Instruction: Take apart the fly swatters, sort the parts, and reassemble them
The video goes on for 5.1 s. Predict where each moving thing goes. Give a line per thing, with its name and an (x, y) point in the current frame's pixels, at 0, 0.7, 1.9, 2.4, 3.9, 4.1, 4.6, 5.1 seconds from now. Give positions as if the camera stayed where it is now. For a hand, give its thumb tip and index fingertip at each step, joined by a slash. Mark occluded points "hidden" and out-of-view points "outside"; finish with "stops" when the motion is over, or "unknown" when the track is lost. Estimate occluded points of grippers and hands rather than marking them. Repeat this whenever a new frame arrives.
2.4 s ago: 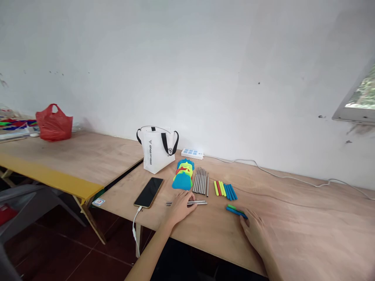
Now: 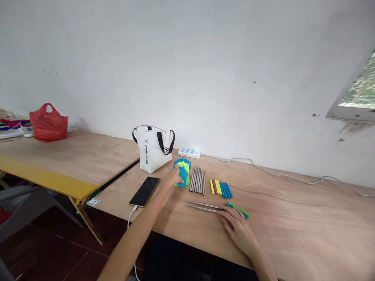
blue swatter head: (183, 176) (171, 206) (166, 203) stops
green swatter head: (187, 180) (176, 194) (168, 214) stops
blue handle grip: (239, 212) (239, 212) (239, 212) (239, 212) (231, 212) (222, 217) (218, 212) (220, 209)
telescopic metal rod: (205, 205) (205, 204) (209, 208) (211, 211) (210, 207) (207, 212) (203, 206) (204, 205)
left hand: (182, 181)/(179, 164) (166, 200)/(178, 190) (198, 211)/(203, 209) (200, 213)/(202, 212) (201, 206)/(199, 209) (204, 211)/(202, 212) (198, 205)/(200, 207) (203, 211)/(201, 209)
right hand: (224, 219)/(216, 211) (224, 219)/(216, 212) (226, 217)/(219, 210) (225, 216)/(219, 211) (233, 211)/(227, 207) (225, 216)/(220, 214) (226, 216)/(220, 210) (233, 213)/(225, 205)

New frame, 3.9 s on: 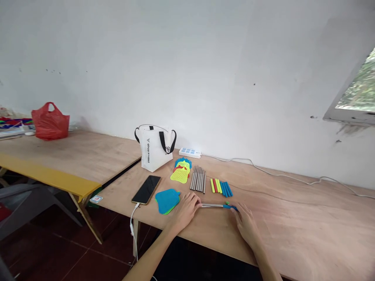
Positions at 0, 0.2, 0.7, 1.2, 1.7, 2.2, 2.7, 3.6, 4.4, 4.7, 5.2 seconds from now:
blue handle grip: (231, 207) (223, 212) (219, 208) stops
green handle grip: (227, 204) (227, 204) (232, 204) (235, 204) (233, 204) (234, 206) (229, 209) (221, 213) (219, 213) (219, 213) (223, 210)
telescopic metal rod: (211, 205) (208, 210) (203, 204) (205, 203) (202, 201) (205, 203) stops
telescopic metal rod: (211, 207) (209, 211) (206, 206) (203, 207) (209, 211) (209, 206) (210, 208) (208, 210) (204, 209) (204, 208) (205, 206)
left hand: (201, 203)/(200, 207) (205, 209)/(202, 210) (198, 203)/(201, 204) (204, 208)/(202, 207) (205, 209)/(202, 210) (202, 206)/(201, 208) (204, 207)/(202, 209) (206, 212)/(204, 211) (205, 211)/(204, 210) (198, 207)/(202, 207) (198, 206)/(202, 205)
right hand: (233, 209)/(227, 205) (226, 213)/(220, 211) (226, 213)/(220, 208) (233, 211)/(225, 203) (233, 211)/(226, 203) (238, 209)/(233, 207) (232, 210)/(229, 211) (223, 215)/(220, 215) (222, 215)/(220, 213) (223, 215)/(220, 214) (228, 212)/(225, 211)

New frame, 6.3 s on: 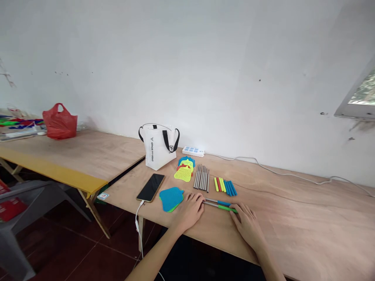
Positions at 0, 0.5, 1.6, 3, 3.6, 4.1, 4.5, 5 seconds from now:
blue swatter head: (171, 198) (171, 198) (179, 192) (187, 190) (186, 187) (185, 188) (183, 187) (186, 187)
green swatter head: (173, 208) (173, 208) (174, 205) (173, 194) stops
blue handle grip: (225, 205) (225, 205) (230, 209) (236, 207) (231, 206) stops
left hand: (202, 205)/(205, 204) (203, 205)/(206, 202) (178, 197)/(179, 183) (187, 187)/(181, 181) (185, 180)/(185, 178) (185, 181)/(185, 178) (184, 179)/(183, 176) (188, 182)/(187, 178)

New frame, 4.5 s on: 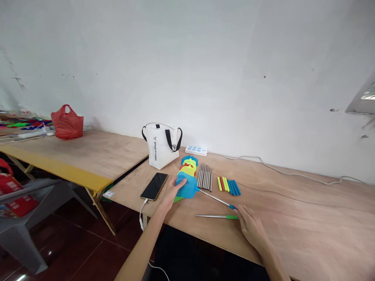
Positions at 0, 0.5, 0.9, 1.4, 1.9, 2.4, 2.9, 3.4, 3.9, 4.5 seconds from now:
blue swatter head: (186, 186) (190, 186) (183, 185) (179, 183) (188, 186) (202, 194) (204, 197) (199, 192) (186, 187) (186, 188)
blue handle grip: (233, 207) (236, 208) (227, 203) (225, 196) (233, 203) (264, 226) (268, 228) (255, 221) (230, 203) (231, 203)
green handle grip: (233, 217) (233, 217) (233, 217) (233, 217) (233, 217) (233, 217) (233, 217) (233, 217) (233, 217) (259, 240)
telescopic metal rod: (215, 198) (216, 199) (208, 195) (206, 191) (214, 196) (223, 205) (225, 208) (219, 203) (211, 196) (210, 197)
telescopic metal rod: (211, 216) (211, 216) (211, 216) (211, 216) (211, 216) (211, 216) (211, 216) (211, 216) (211, 216) (217, 225)
left hand: (187, 178)/(186, 175) (191, 181)/(190, 177) (185, 179)/(184, 176) (180, 177)/(180, 175) (190, 179)/(188, 177) (202, 187)/(201, 186) (206, 191)/(204, 191) (200, 186)/(198, 184) (187, 181)/(183, 176) (182, 189)/(181, 177)
right hand: (237, 212)/(232, 208) (235, 212)/(231, 205) (221, 216)/(220, 213) (223, 213)/(224, 217) (227, 209)/(227, 204) (225, 211)/(222, 206) (228, 211)/(223, 208) (225, 211)/(219, 201) (220, 216)/(217, 218) (214, 226)/(214, 228)

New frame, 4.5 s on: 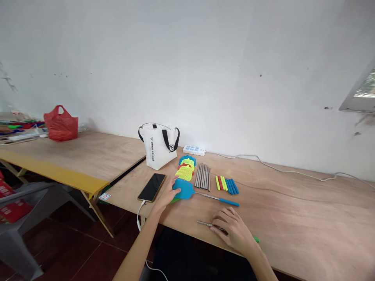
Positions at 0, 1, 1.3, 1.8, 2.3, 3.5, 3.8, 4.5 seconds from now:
blue swatter head: (183, 189) (182, 197) (182, 197) (182, 197) (182, 197) (182, 197) (182, 197) (188, 187)
green swatter head: (175, 199) (173, 189) (171, 192) (183, 185) (193, 193) (195, 195) (185, 197) (186, 197)
green handle grip: (256, 240) (257, 241) (257, 242) (255, 228) (261, 232) (258, 229) (235, 209) (231, 208)
telescopic metal rod: (213, 226) (211, 214) (211, 214) (216, 207) (222, 206) (221, 209) (214, 204) (210, 203)
left hand: (180, 189)/(179, 177) (167, 194)/(172, 185) (170, 192)/(169, 182) (184, 179)/(182, 179) (192, 179)/(193, 182) (196, 183)/(194, 188) (188, 185)/(187, 189) (184, 189)/(185, 187)
right hand: (212, 226)/(212, 228) (216, 217)/(216, 219) (217, 217)/(216, 218) (224, 211)/(221, 212) (226, 211)/(219, 201) (223, 211)/(217, 204) (235, 209)/(231, 209) (232, 211)/(229, 209)

